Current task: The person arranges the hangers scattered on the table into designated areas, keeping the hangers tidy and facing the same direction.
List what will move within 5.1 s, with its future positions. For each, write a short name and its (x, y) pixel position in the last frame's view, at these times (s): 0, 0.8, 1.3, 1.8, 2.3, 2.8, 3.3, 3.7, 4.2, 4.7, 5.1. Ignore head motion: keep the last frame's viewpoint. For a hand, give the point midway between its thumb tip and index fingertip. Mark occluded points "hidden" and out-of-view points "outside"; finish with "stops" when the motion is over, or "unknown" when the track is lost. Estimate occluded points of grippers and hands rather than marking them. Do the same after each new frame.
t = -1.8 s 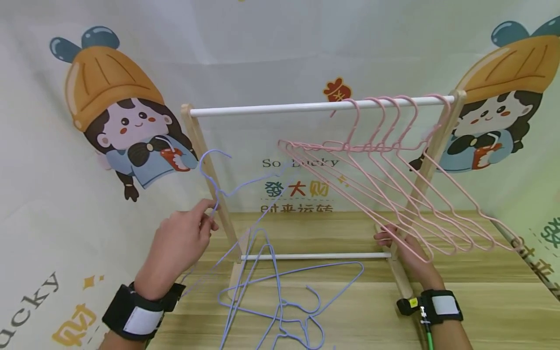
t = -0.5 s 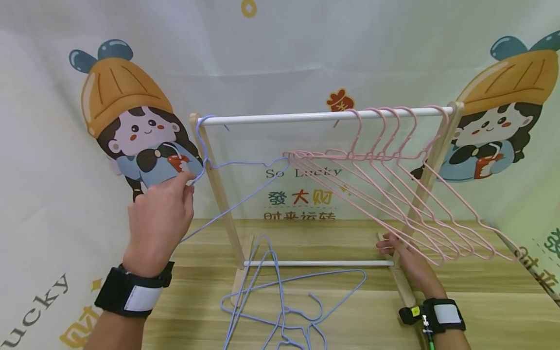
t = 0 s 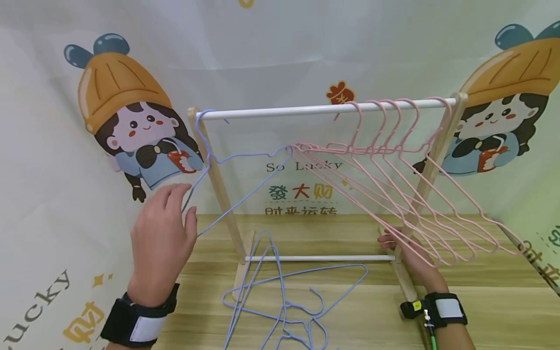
blue wire hanger: (263, 326) (263, 326) (266, 314) (276, 288) (275, 286) (273, 289) (274, 284) (254, 277) (247, 260) (233, 240) (214, 204)
blue wire hanger: (262, 300) (262, 300) (267, 292) (278, 274) (278, 273) (279, 280) stops
left hand: (193, 195) (280, 313) (281, 303) (289, 282) (286, 279) (272, 294) (270, 289) (255, 266) (243, 243) (224, 223) (205, 191)

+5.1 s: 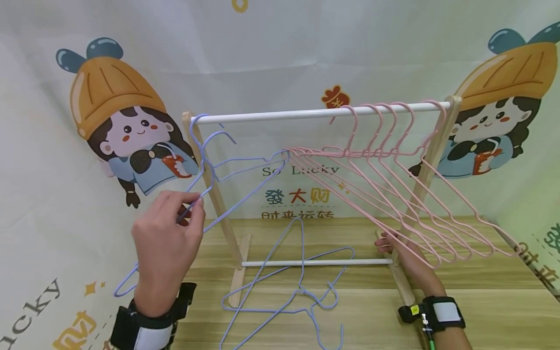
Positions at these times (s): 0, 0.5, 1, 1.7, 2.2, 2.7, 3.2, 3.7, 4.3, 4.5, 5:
blue wire hanger: (210, 209) (213, 191) (214, 191) (225, 194) stops
blue wire hanger: (276, 286) (276, 286) (276, 286) (276, 286) (276, 286) (276, 286) (276, 286) (274, 283) (274, 278) (268, 273) (258, 265)
left hand: (200, 196) (200, 172) (201, 170) (215, 179) (234, 199) (270, 252) (277, 289) (274, 300) (272, 288) (270, 280) (248, 257)

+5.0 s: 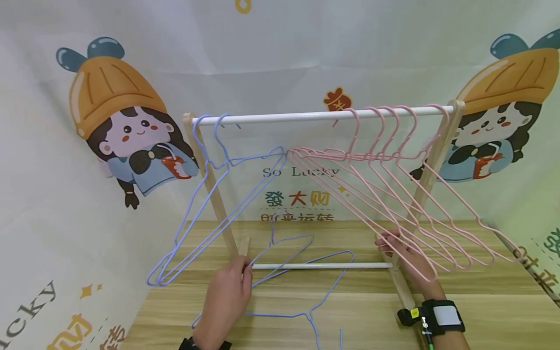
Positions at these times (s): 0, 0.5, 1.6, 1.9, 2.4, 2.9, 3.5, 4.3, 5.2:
blue wire hanger: (259, 268) (247, 253) (238, 193) (238, 190) (243, 194) (245, 198) (250, 199) stops
left hand: (248, 260) (234, 245) (221, 195) (222, 190) (228, 188) (234, 191) (253, 204) (283, 272) (274, 300)

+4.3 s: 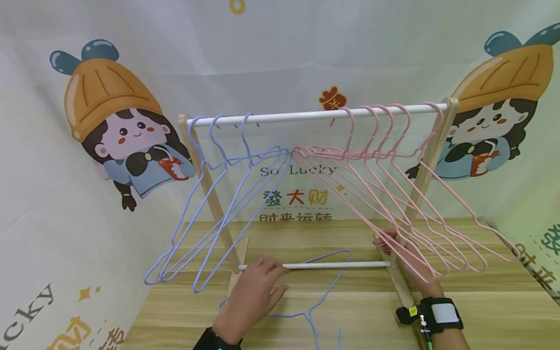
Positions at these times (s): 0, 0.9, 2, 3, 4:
blue wire hanger: (296, 289) (295, 289) (294, 304) (282, 261) (286, 200)
left hand: (281, 272) (273, 300) (250, 319) (255, 300) (277, 238)

